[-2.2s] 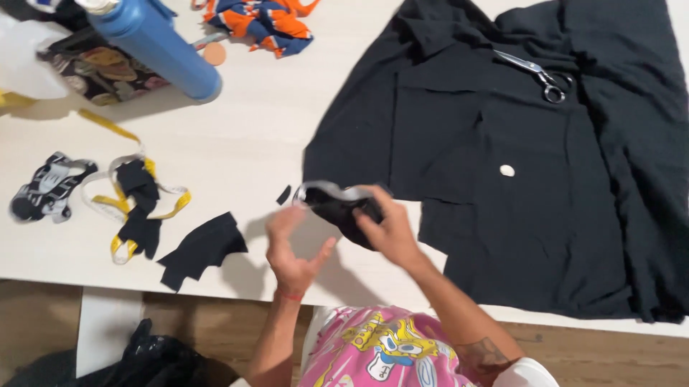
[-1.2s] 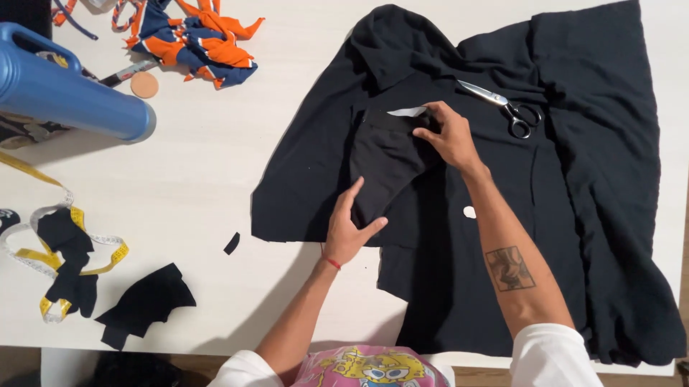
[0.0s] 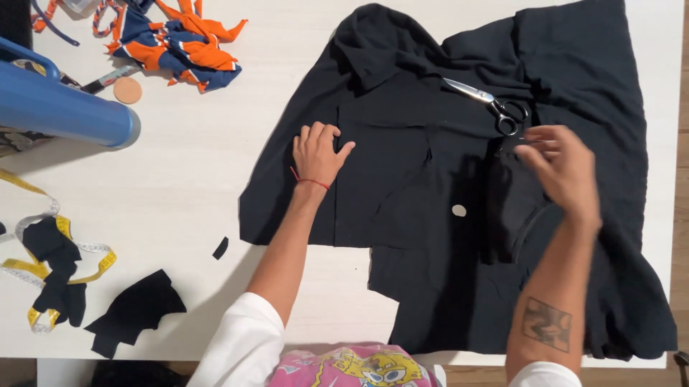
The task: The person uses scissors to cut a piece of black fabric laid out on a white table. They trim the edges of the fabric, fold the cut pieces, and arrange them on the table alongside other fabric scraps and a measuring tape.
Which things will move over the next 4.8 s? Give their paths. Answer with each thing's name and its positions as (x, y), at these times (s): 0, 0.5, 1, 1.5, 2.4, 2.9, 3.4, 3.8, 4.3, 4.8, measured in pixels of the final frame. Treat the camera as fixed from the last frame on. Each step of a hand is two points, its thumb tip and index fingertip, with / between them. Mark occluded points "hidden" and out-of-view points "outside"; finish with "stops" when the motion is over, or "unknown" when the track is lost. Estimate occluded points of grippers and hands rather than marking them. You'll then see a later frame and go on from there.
black briefs with waistband: (515, 193) (502, 211) stops
large black cut fabric panel: (375, 172) (366, 181) (309, 342) (236, 328) (225, 321) (228, 332) stops
small curved black fabric piece: (142, 307) (142, 307) (142, 307) (142, 307) (148, 301) (143, 301) (229, 320) (252, 298) (253, 293) (259, 292)
left hand: (351, 145)/(336, 138) (369, 168)/(368, 157) outside/(249, 371) (199, 325)/(184, 318) (159, 296)/(148, 288) (150, 302)/(148, 295) (215, 326)/(220, 313) (255, 285)/(256, 277) (249, 284)/(253, 279) (266, 275)/(265, 263)
right hand: (518, 149)/(527, 136) (379, 187)/(367, 134) (358, 358)/(359, 330) (280, 296)/(283, 285) (248, 312)/(260, 301) (214, 345)/(222, 335) (229, 335)/(233, 330) (259, 308)/(265, 307) (246, 313)/(249, 314) (242, 320)/(246, 315)

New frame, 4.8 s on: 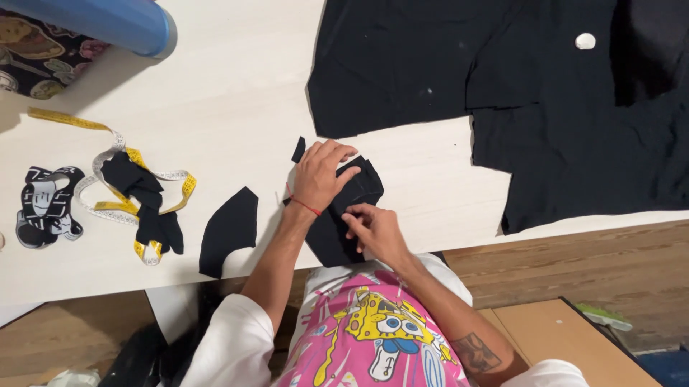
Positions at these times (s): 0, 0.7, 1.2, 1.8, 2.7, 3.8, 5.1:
small curved black fabric piece: (351, 191) (343, 196) (341, 200) (345, 205) (345, 214) (342, 213) (333, 218)
left hand: (357, 169)/(354, 156) (346, 182)/(345, 174) (342, 184)/(341, 174) (345, 183)/(346, 176) (353, 182)/(354, 172) (361, 171)/(358, 166) (357, 238)/(322, 181)
right hand: (344, 218)/(345, 214) (357, 202)/(366, 190) (363, 200)/(368, 193) (371, 201)/(375, 193) (374, 199)/(378, 189) (383, 198)/(391, 182) (393, 184)/(398, 167)

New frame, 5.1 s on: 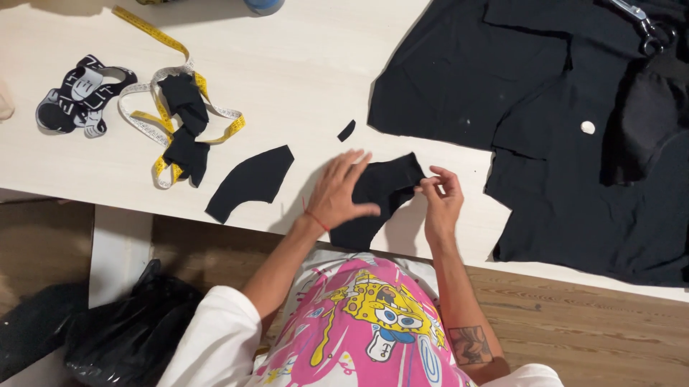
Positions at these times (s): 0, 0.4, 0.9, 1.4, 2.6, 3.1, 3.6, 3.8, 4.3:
large black cut fabric panel: (361, 213) (361, 213) (361, 213) (361, 213) (361, 213) (331, 188) (346, 180) (344, 177) (329, 166)
small curved black fabric piece: (385, 177) (418, 185) (444, 205) stops
left hand: (382, 215)/(371, 154) (358, 229)/(347, 169) (358, 204)/(353, 169) (381, 185)/(378, 184) (378, 192)/(375, 193) (319, 154)/(307, 136) (371, 174)/(361, 168) (366, 176)/(349, 172) (278, 152)/(281, 139)
right hand: (424, 181)/(433, 168) (464, 197)/(473, 192) (490, 218)/(510, 215) (387, 204)/(382, 194) (389, 206)/(384, 195) (378, 177)/(384, 159) (369, 167)/(379, 149) (355, 177)/(365, 159) (397, 139)/(400, 131)

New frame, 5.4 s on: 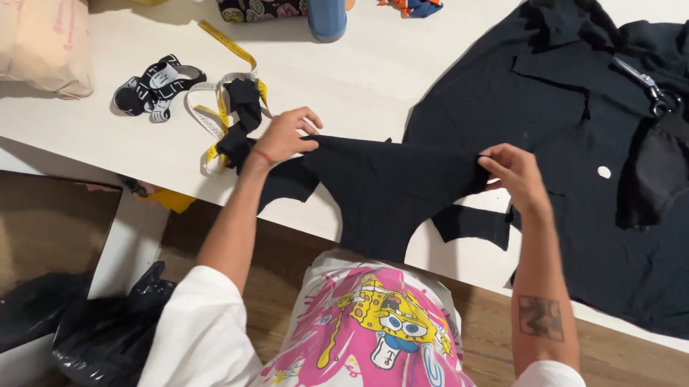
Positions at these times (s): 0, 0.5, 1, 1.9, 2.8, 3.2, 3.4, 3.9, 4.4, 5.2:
black briefs with waistband: (655, 170) (655, 170) (655, 170) (655, 170) (655, 170) (655, 170) (655, 170) (655, 170) outside (540, 73)
left hand: (316, 145)/(320, 125) (325, 131)/(330, 123) (358, 216)/(352, 160) (347, 242)/(341, 236) (364, 235)/(363, 226) (379, 232)/(381, 204) (380, 231)/(380, 204) (411, 206)/(405, 188) (545, 191)/(545, 174) (514, 22)/(532, 2)
right hand: (481, 159)/(483, 154) (464, 164)/(470, 151) (409, 218)/(440, 171) (396, 256)/(401, 244) (438, 244)/(441, 246) (460, 247)/(462, 233) (470, 241)/(470, 235) (636, 215)/(678, 220) outside (607, 25)/outside

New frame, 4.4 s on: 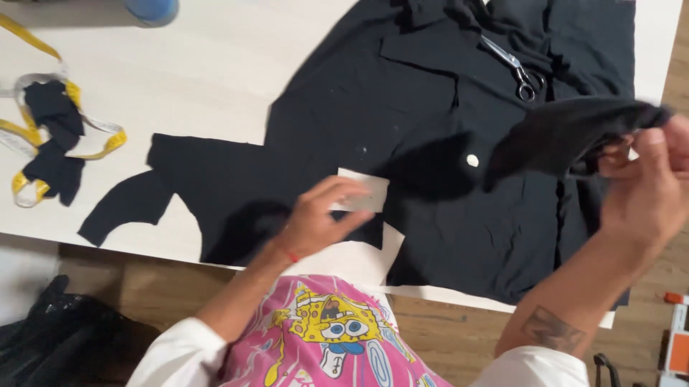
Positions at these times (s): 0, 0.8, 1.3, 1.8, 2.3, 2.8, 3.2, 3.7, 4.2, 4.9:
black briefs with waistband: (576, 131) (339, 95) (255, 89) (219, 149) (241, 169) (250, 189) (247, 191) (244, 193) (244, 198) (243, 200)
left hand: (368, 213)/(368, 194) (187, 66)/(166, 51) (96, 43)/(96, 28) (163, 204)/(163, 180) (201, 232)/(189, 210) (215, 259)/(212, 240) (208, 263)/(206, 233) (207, 263)/(204, 230) (207, 269)/(212, 233) (139, 243)/(146, 213)
right hand: (646, 132)/(647, 122) (328, 59)/(342, 34) (230, 56)/(241, 58) (224, 223)/(230, 233) (261, 237)/(276, 221) (262, 260)/(281, 246) (265, 264)/(282, 243) (265, 267)/(283, 241) (268, 275)/(280, 233) (265, 281)/(278, 231)

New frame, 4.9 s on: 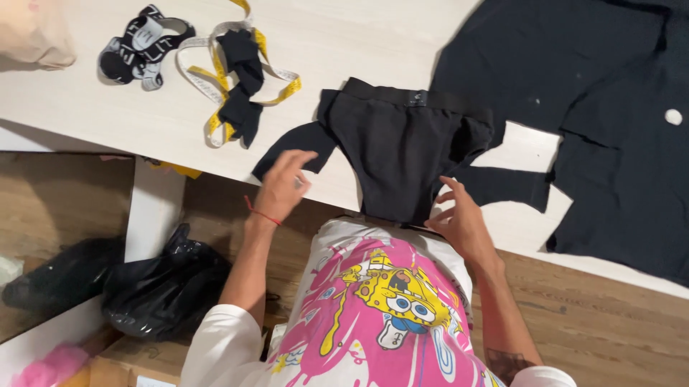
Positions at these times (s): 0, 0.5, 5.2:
left hand: (304, 183)/(315, 154) (267, 169)/(269, 158) (483, 200)/(507, 197)
right hand: (427, 228)/(441, 178) (392, 206)/(389, 184) unknown

